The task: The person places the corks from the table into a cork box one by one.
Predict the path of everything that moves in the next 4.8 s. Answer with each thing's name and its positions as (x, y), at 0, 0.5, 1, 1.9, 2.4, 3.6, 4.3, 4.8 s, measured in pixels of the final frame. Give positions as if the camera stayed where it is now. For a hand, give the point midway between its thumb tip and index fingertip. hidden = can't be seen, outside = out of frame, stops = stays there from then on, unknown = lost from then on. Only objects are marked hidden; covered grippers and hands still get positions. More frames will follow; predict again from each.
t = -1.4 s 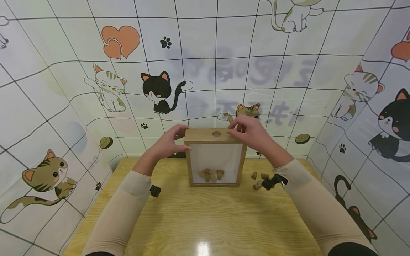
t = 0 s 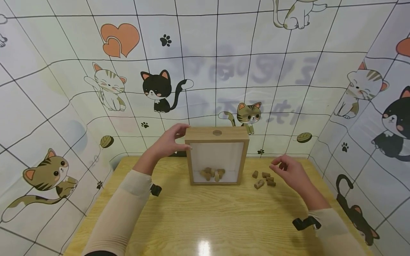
short brown cork: (272, 184) (272, 184) (272, 184) (272, 185) (271, 180) (268, 151) (263, 141) (257, 132)
right hand: (274, 166) (275, 177) (274, 183) (273, 186) (273, 182) (270, 153) (267, 142) (258, 133)

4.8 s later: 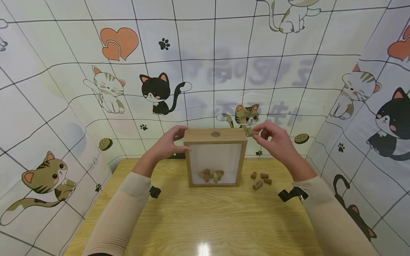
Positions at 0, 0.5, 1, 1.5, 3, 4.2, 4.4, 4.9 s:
short brown cork: (254, 133) (244, 128) (234, 126) (225, 129) hidden hidden hidden hidden
right hand: (256, 134) (248, 130) (237, 127) (228, 129) (219, 130) (259, 143) (261, 149) (265, 164)

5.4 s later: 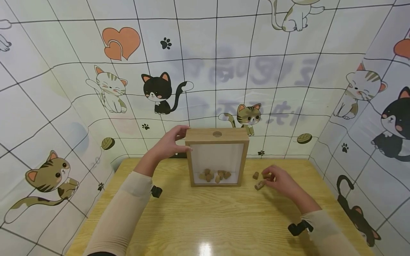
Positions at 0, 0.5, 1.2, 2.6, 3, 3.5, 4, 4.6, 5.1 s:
long pale cork: (259, 185) (260, 185) (259, 188) (263, 160) (264, 151) (263, 139) (253, 131) (233, 127) (222, 128)
right hand: (265, 178) (263, 183) (261, 189) (267, 160) (269, 150) (268, 139) (258, 130) (235, 125) (224, 125)

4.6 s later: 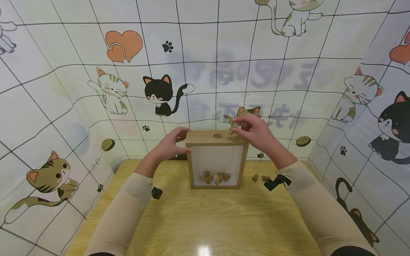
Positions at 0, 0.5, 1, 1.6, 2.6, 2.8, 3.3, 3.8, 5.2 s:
long pale cork: (234, 129) (223, 129) (219, 132) hidden hidden hidden hidden hidden hidden
right hand: (235, 127) (225, 127) (221, 128) (224, 130) (259, 140) (261, 147) (271, 163) (273, 175) (273, 184)

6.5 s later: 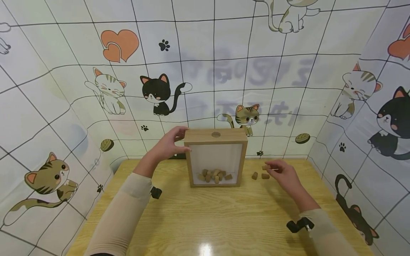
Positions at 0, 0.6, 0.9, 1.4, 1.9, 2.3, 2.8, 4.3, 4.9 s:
short brown cork: (267, 167) (263, 157) (263, 149) (258, 137) (247, 130) (236, 127) (224, 128) hidden hidden
right hand: (269, 166) (266, 157) (266, 150) (262, 138) (253, 131) (241, 126) (225, 126) (225, 128) (251, 130)

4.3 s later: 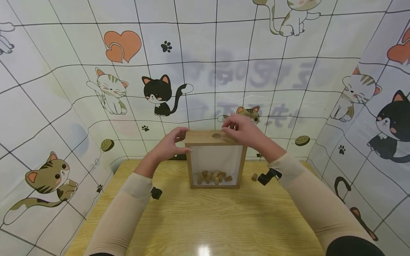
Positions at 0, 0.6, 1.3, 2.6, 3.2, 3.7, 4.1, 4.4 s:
right hand: (226, 129) (252, 131) (266, 151) (267, 174) (268, 176) (268, 178) (269, 175) (268, 170)

